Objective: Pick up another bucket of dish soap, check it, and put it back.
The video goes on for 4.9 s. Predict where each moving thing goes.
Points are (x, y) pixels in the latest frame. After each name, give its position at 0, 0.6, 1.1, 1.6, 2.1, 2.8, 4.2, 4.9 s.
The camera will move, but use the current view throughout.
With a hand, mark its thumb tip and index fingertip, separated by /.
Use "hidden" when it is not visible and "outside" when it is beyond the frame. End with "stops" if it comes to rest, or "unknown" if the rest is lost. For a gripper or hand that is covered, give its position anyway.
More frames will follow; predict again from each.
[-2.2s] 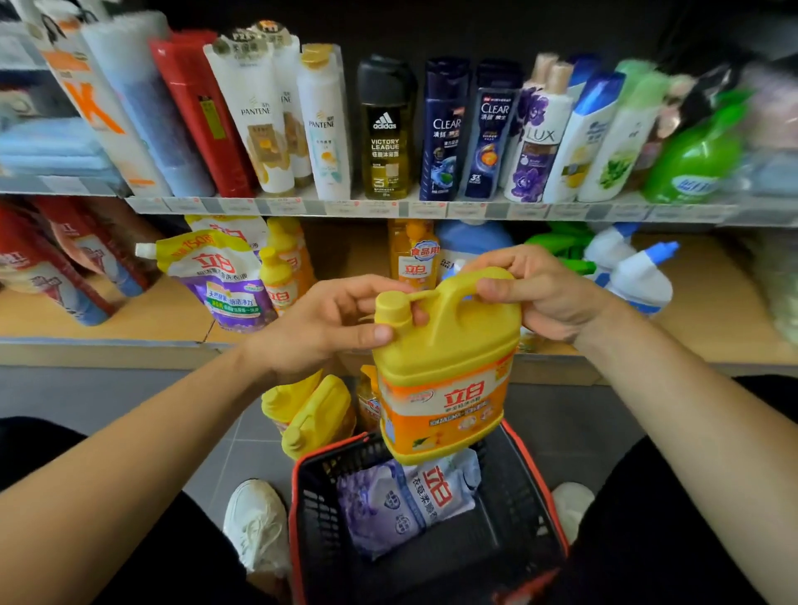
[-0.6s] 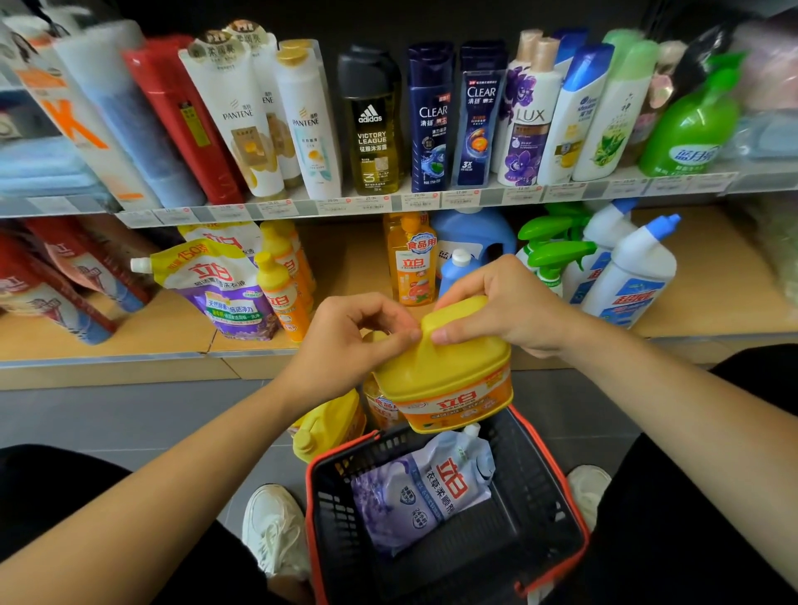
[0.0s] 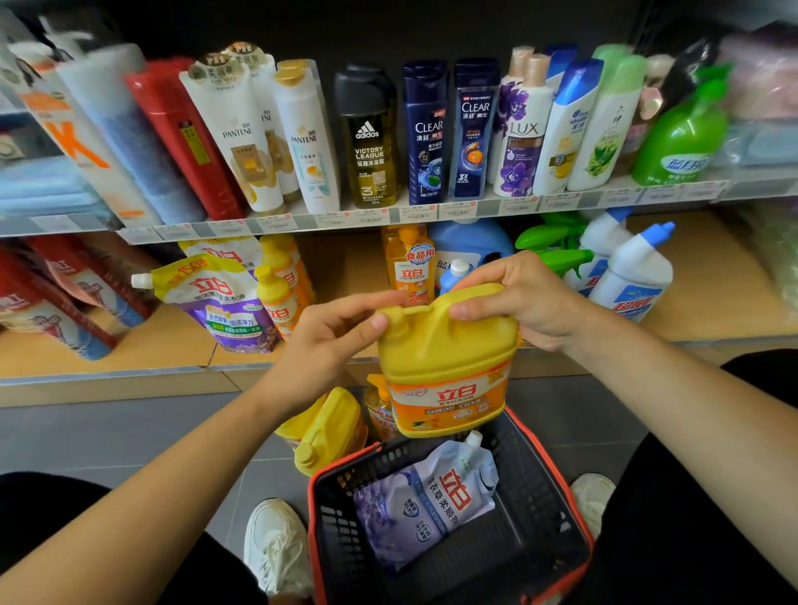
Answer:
yellow dish soap jug: (448, 364) (438, 361) (441, 323) (429, 302) (441, 355) (420, 348) (403, 338) (415, 316)
left hand: (382, 317)/(403, 295) (391, 326)/(388, 287) (411, 381)/(396, 331) (401, 350)/(375, 286) (427, 389)/(420, 309) (384, 331)/(390, 293) (358, 322)/(350, 282) (348, 327)/(335, 282)
right hand: (458, 316)/(448, 298) (452, 299)/(447, 282) (491, 244)/(482, 246) (516, 246)/(524, 210) (442, 385)/(427, 321) (442, 355)/(435, 303) (439, 341)/(436, 295) (449, 312)/(443, 282)

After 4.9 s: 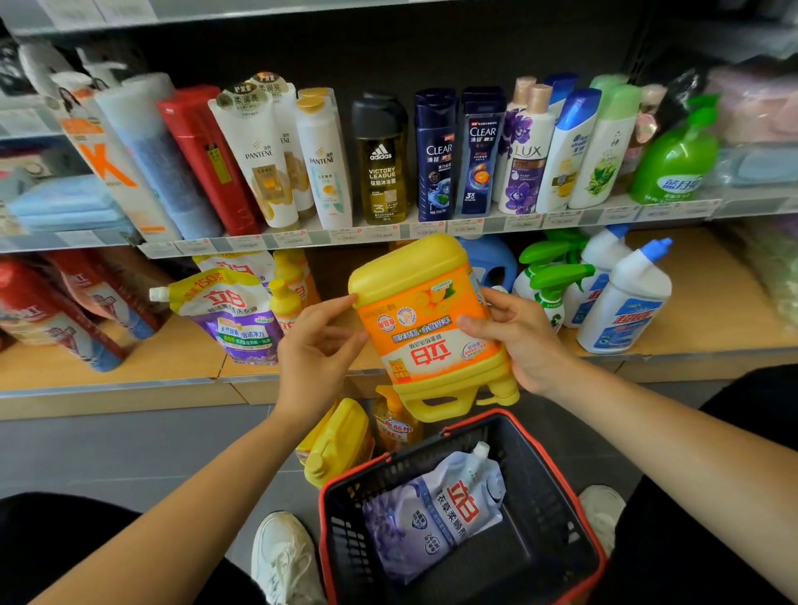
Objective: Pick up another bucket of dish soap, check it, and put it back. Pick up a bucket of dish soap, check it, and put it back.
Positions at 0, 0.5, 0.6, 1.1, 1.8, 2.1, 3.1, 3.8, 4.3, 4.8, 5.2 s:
yellow dish soap jug: (430, 327) (425, 302) (423, 299) (383, 302) (351, 306) (363, 295) (347, 281) (340, 247) stops
yellow dish soap jug: (313, 435) (313, 435) (313, 435) (313, 435) (313, 435) (313, 435) (306, 393) (326, 314) (355, 299) (349, 290) (347, 267)
yellow dish soap jug: (339, 445) (339, 445) (339, 445) (339, 445) (339, 445) (339, 445) (339, 445) (339, 445) (339, 445) (337, 445) (308, 392)
left hand: (364, 337)/(352, 294) (391, 359)/(403, 366) (385, 353)/(401, 361) (349, 306)/(329, 309) (371, 298)/(359, 282) (357, 309)/(352, 273) (309, 387)/(306, 385) (319, 307)/(324, 290) (338, 403)/(335, 394) (341, 428)/(334, 424) (313, 377)/(315, 371)
right hand: (461, 323)/(454, 295) (457, 294)/(449, 280) (458, 292)/(446, 281) (430, 325)/(435, 320) (367, 341)/(370, 296) (362, 330)/(378, 306) (364, 334)/(377, 307) (348, 348)/(346, 299) (365, 324)/(385, 302) (362, 316)/(382, 307) (358, 402)/(349, 346)

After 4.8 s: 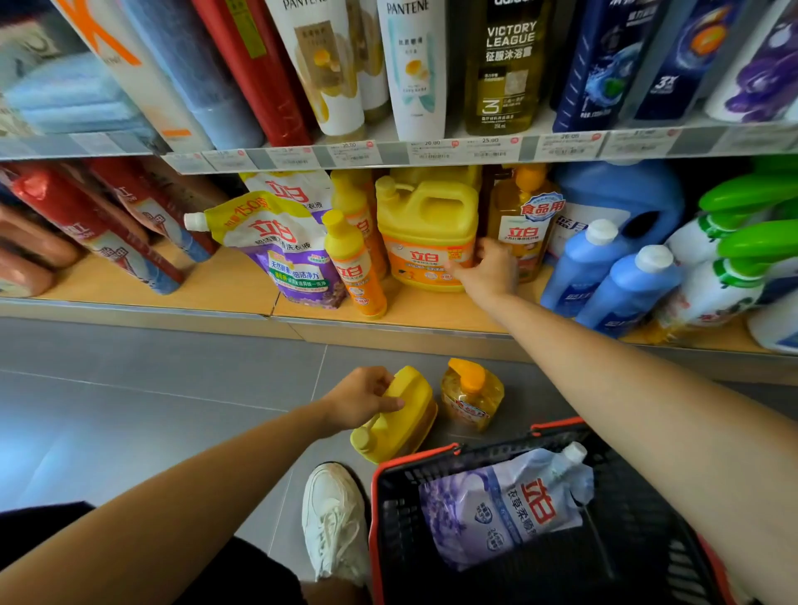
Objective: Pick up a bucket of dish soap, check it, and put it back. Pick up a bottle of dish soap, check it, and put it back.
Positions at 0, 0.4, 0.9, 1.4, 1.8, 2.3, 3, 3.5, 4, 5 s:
yellow dish soap jug: (428, 233) (429, 200) stops
yellow dish soap jug: (397, 418) (366, 371) (414, 294) (426, 272) stops
orange pump bottle of dish soap: (471, 394) (471, 394) (471, 394) (471, 394) (471, 394) (471, 394) (441, 374) (431, 379) stops
orange pump bottle of dish soap: (521, 222) (521, 222) (521, 222) (521, 222) (521, 222) (521, 222) (517, 228) (519, 230) (507, 271) (582, 331)
left hand: (402, 402)/(395, 393) (374, 352)/(376, 342) (397, 270)/(403, 238) (402, 275)/(407, 221) (400, 278)/(406, 219) (455, 366)/(470, 332) (442, 358)/(428, 344) (431, 334)/(422, 319) (450, 281)/(433, 227) (602, 383)/(568, 255)
right hand: (439, 264)/(466, 254) (427, 382)/(420, 305) (424, 318)/(436, 254) (430, 294)/(452, 256) (448, 365)/(468, 351) (489, 330)/(495, 296) (518, 231)/(528, 200) (530, 219)/(536, 223) (513, 253)/(536, 243) (644, 254)/(668, 206)

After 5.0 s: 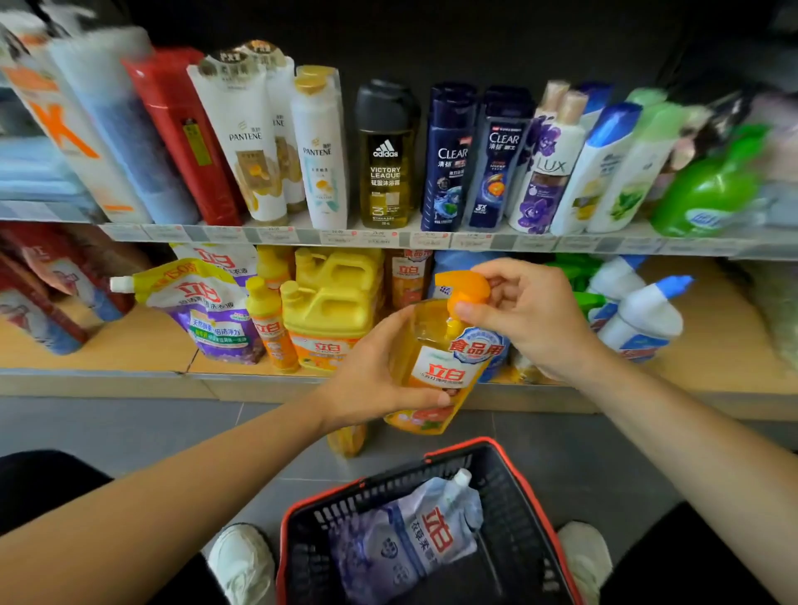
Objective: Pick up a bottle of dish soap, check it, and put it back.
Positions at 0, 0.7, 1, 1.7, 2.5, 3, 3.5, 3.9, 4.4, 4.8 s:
orange pump bottle of dish soap: (439, 364) (415, 432) (416, 438) (419, 431) (421, 430) (419, 423) (415, 425) (418, 425) (418, 373) (430, 355)
left hand: (447, 396)/(428, 312) (436, 455)/(433, 379) (455, 453)/(434, 363) (423, 439)/(434, 387) (443, 443)/(442, 375) (456, 442)/(437, 362) (454, 438)/(431, 370) (450, 426)/(432, 381) (416, 363)/(406, 336) (398, 349)/(363, 352)
right hand: (451, 308)/(459, 281) (455, 389)/(458, 356) (457, 359)/(494, 374) (467, 372)/(457, 343) (471, 364)/(461, 345) (474, 335)/(475, 339) (478, 349)/(465, 329) (487, 334)/(473, 304) (429, 450)/(428, 380) (453, 403)/(456, 345)

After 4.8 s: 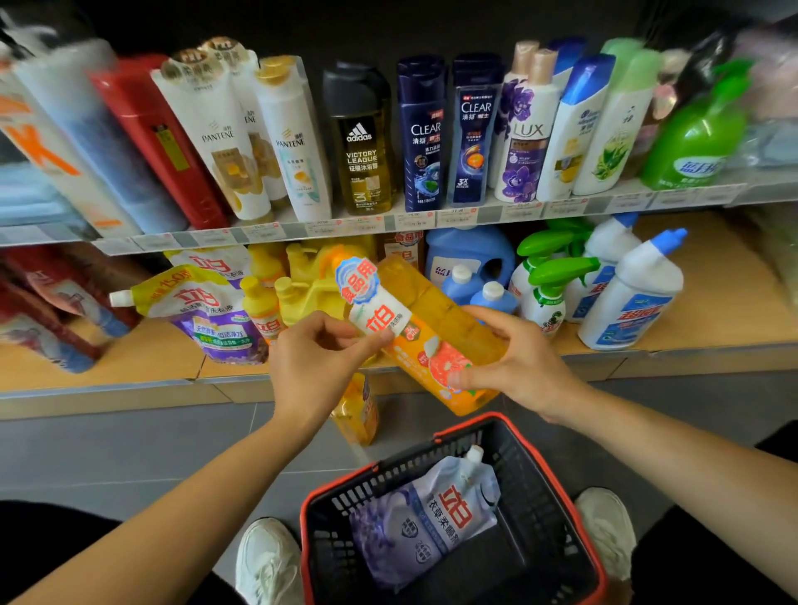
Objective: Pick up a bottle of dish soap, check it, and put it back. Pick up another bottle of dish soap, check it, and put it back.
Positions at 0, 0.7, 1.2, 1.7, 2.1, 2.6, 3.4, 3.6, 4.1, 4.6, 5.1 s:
orange pump bottle of dish soap: (424, 333) (416, 388) (404, 363) (410, 363) (407, 357) (397, 352) (351, 337) (389, 346) (452, 372) (465, 397) (482, 395)
left hand: (389, 329)/(356, 337) (417, 433)/(421, 357) (420, 389)/(408, 331) (415, 401)/(397, 333) (416, 382)/(398, 328) (411, 371)/(393, 321) (342, 333)/(347, 319) (348, 351)/(375, 353) (386, 382)/(387, 377) (421, 301)/(403, 278) (417, 284)/(385, 258)
right hand: (448, 378)/(446, 320) (437, 411)/(427, 340) (451, 349)/(447, 302) (454, 324)/(466, 323) (484, 318)/(463, 290) (472, 309)/(470, 293) (419, 434)/(415, 432) (425, 367)/(430, 377) (449, 332)/(473, 349) (474, 389)/(487, 390) (476, 341)/(472, 327)

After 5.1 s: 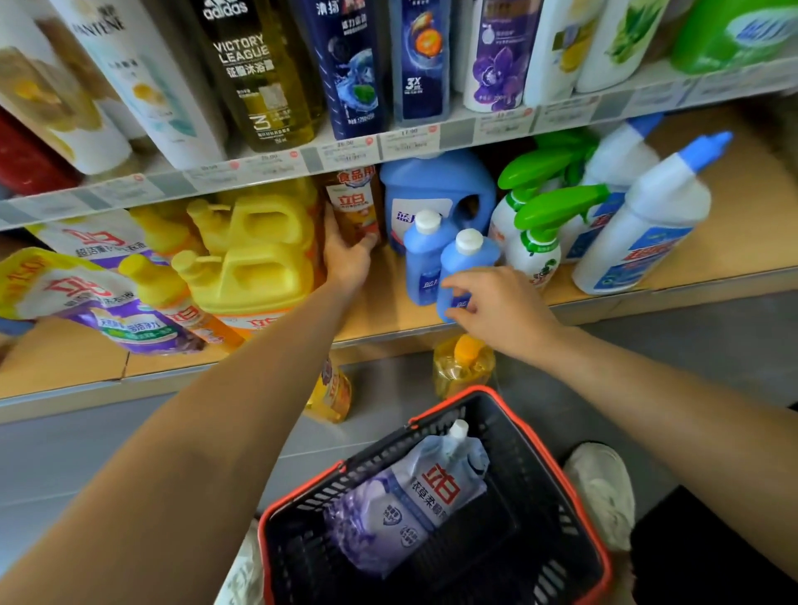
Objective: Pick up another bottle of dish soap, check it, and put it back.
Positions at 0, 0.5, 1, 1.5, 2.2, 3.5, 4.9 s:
orange pump bottle of dish soap: (354, 207) (355, 207) (355, 205) (356, 207) (370, 205) (371, 235) (368, 442)
small blue bottle with white cap: (428, 258) (421, 253) (435, 237) (429, 237) (429, 237) (433, 242) hidden
small blue bottle with white cap: (464, 268) (456, 289) (465, 286) (464, 285) (463, 284) (465, 284) hidden
left hand: (375, 237)/(330, 206) (383, 240)/(337, 214) (389, 246)/(360, 222) (412, 249)/(408, 212) (371, 259)/(352, 229) (400, 264)/(348, 252) (383, 479)/(351, 370)
right hand: (452, 309)/(445, 291) (431, 274)/(411, 214) (443, 258)/(442, 210) (444, 260)/(440, 210) (444, 257)/(438, 208) (443, 259)/(435, 210) (406, 355)/(376, 297)

